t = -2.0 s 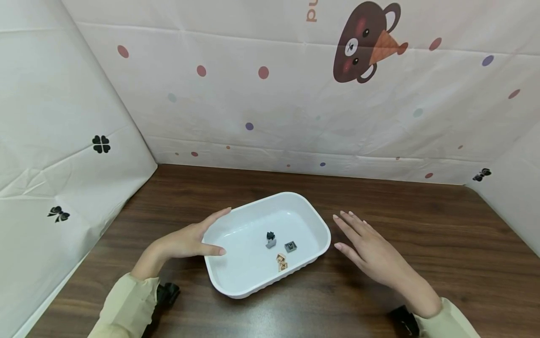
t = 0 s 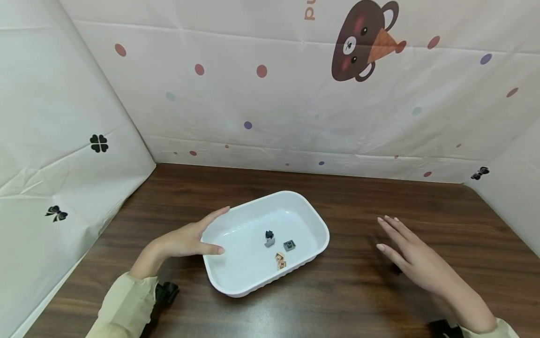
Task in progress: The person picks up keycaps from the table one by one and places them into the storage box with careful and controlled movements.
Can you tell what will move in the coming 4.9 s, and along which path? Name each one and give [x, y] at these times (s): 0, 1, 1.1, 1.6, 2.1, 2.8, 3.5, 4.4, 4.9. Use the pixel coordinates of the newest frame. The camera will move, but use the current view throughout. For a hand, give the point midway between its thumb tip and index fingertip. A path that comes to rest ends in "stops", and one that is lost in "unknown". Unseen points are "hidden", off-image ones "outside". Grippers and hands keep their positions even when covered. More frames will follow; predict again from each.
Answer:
black keycap: [397, 269] [397, 269] [397, 269] [397, 269] [397, 269] [397, 267] [393, 264] [392, 254] [388, 248]
right hand: [381, 233] [396, 232] [397, 233] [398, 245] [396, 254] [398, 261] [398, 261] [398, 250] [394, 243]

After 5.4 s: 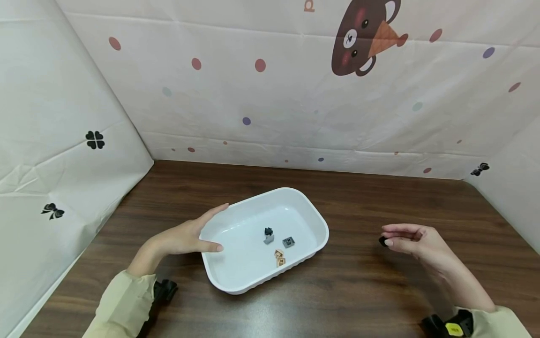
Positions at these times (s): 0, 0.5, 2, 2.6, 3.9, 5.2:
black keycap: [384, 241] [383, 240] [359, 231] [347, 226] [322, 224] [300, 229]
right hand: [388, 237] [389, 236] [363, 227] [351, 224] [325, 224] [304, 228]

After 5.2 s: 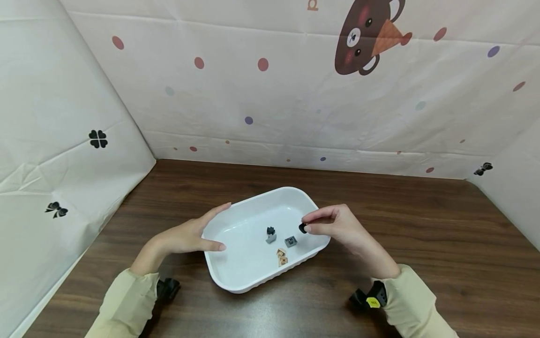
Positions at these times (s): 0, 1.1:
black keycap: [303, 228] [297, 253]

